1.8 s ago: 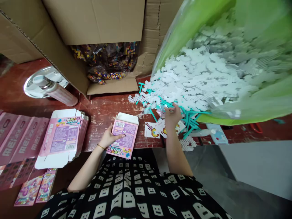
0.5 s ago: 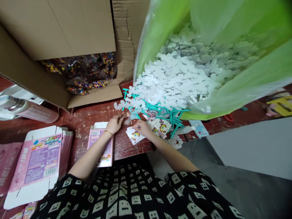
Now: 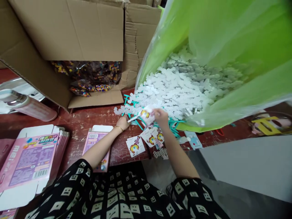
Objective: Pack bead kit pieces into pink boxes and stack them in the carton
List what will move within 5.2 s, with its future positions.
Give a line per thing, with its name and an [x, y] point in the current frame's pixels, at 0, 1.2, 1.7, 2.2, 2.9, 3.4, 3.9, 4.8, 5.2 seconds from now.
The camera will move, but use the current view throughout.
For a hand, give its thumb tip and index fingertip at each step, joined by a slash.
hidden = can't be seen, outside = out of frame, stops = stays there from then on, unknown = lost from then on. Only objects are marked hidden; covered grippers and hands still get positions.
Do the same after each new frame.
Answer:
pink bead kit box: [97, 149] [97, 149] [97, 149] [97, 149] [97, 149] [97, 149] [97, 149] [96, 164] [99, 162]
pixel pattern card: [147, 115] [134, 128] [100, 135] [92, 134] [98, 134] [100, 138] [95, 145] [98, 136] [86, 145]
white pegboard: [133, 119] [124, 119] [103, 122] [93, 123] [101, 126] [106, 128] hidden hidden hidden
small bag of colorful beads: hidden hidden hidden [106, 87] [101, 135] [105, 138] [101, 144] [102, 136] [97, 144]
teal T-shaped tool: hidden hidden hidden hidden [141, 120] [141, 113] [108, 133] [107, 129] [104, 138]
left hand: [133, 123]/[129, 120] [138, 136]/[136, 119] [103, 135]/[103, 133] [94, 133]/[93, 132] [102, 137]/[101, 133] [109, 141]/[105, 133] [105, 148]/[105, 136] [98, 156]/[95, 149] [99, 156]/[92, 153]
right hand: [151, 111]/[149, 112] [131, 132]/[133, 133] [120, 105]/[120, 104] [110, 86]/[111, 86] [140, 122]/[142, 122] [135, 117]/[137, 110] [101, 143]/[105, 127] [103, 133]/[104, 124] [101, 143]/[99, 136]

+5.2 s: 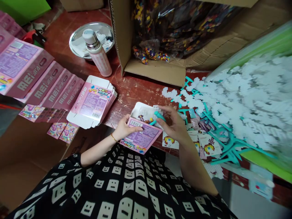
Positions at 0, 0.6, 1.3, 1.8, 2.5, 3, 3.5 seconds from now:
pink bead kit box: [141, 134] [145, 141] [145, 146] [158, 124] [25, 63] [16, 64] [16, 64]
large cardboard carton of bead bags: [178, 27] [178, 27] [178, 27] [178, 27] [178, 27] [178, 27] outside
left hand: [143, 130]/[134, 123] [143, 130]/[138, 121] [147, 127]/[144, 128] [133, 129]/[132, 121] outside [142, 69]/[141, 59] outside
right hand: [153, 121]/[153, 113] [158, 134]/[160, 129] [159, 132]/[156, 130] [177, 122]/[178, 113] [147, 131]/[146, 127] [170, 80]/[171, 78] [233, 13]/[246, 2]

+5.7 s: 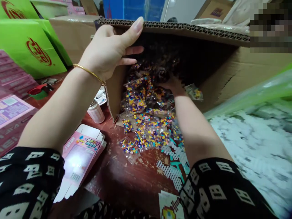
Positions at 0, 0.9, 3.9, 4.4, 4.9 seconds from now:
large cardboard carton of bead bags: [169, 61] [177, 72] hidden [162, 90] [162, 90]
heap of colorful bead bags: [148, 113] [146, 120] [151, 131] stops
left hand: [142, 20]/[144, 33] [144, 52]/[145, 66] unknown
right hand: [156, 82]/[169, 71] [143, 91]/[146, 84] [162, 203]/[160, 193] [144, 192]/[142, 189] [73, 148]/[79, 142]

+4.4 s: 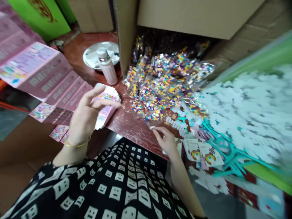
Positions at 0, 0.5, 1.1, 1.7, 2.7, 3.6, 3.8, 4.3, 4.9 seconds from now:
pink bead kit box: [106, 105] [98, 105] [148, 146] [153, 149] [154, 138] [135, 132] [138, 134] stops
white pegboard: hidden hidden hidden hidden hidden [172, 119] [180, 119] [183, 119] [155, 125]
small bag of colorful beads: hidden hidden hidden hidden hidden hidden hidden [176, 102] [157, 119]
right hand: [154, 128]/[152, 128] [96, 97]/[99, 94] [164, 131]/[162, 136] [166, 132]/[163, 131] [198, 127]/[198, 125] [175, 129]/[180, 117] [175, 125]/[180, 116] [189, 122]/[188, 114] [172, 146]/[176, 132]

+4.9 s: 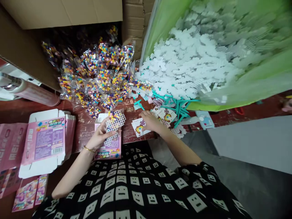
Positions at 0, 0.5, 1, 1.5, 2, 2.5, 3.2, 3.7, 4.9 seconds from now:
pink bead kit box: [109, 141] [109, 141] [109, 141] [109, 141] [109, 141] [108, 139] [113, 141] [117, 147] [54, 146]
white pegboard: [115, 123] [117, 118] [122, 128] [119, 128] [123, 135] [109, 111] hidden hidden hidden
small bag of colorful beads: [112, 117] [113, 113] [120, 124] hidden hidden hidden hidden hidden hidden
pixel pattern card: [141, 127] [146, 106] [124, 115] [122, 115] [121, 123] [118, 100] hidden hidden hidden
teal T-shaped tool: hidden hidden [156, 97] [161, 96] [127, 133] [119, 105] [120, 125] hidden hidden
left hand: [116, 131]/[113, 117] [117, 121]/[111, 111] [122, 117]/[119, 111] [120, 117]/[118, 112] [120, 134]/[117, 117] [99, 128]/[91, 121] [106, 132]/[103, 132] [107, 134]/[105, 139] outside
right hand: [141, 129]/[138, 117] [146, 112]/[145, 113] [157, 99]/[159, 98] [163, 98]/[162, 97] [123, 123]/[121, 109] [115, 102]/[121, 91] [110, 128]/[114, 128] [120, 133]/[124, 135] [122, 121]/[122, 108]

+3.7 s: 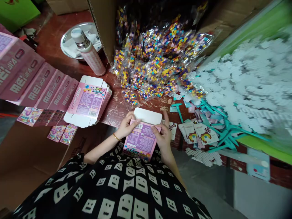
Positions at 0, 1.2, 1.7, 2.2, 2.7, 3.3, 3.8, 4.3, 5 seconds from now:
pink bead kit box: [142, 137] [99, 109] outside outside outside outside outside outside hidden
pink bead kit box: [87, 102] [87, 102] [87, 102] [87, 102] [82, 102] [150, 127] [141, 137] [144, 136] [140, 135]
left hand: [141, 122]/[134, 124] [56, 111]/[60, 104] outside [101, 110]/[94, 101] [98, 114]/[64, 93] [142, 123]/[144, 119] [143, 113]/[141, 111] [149, 122]/[145, 118] [144, 121]/[140, 119]
right hand: [152, 127]/[153, 130] [166, 118]/[169, 104] unknown

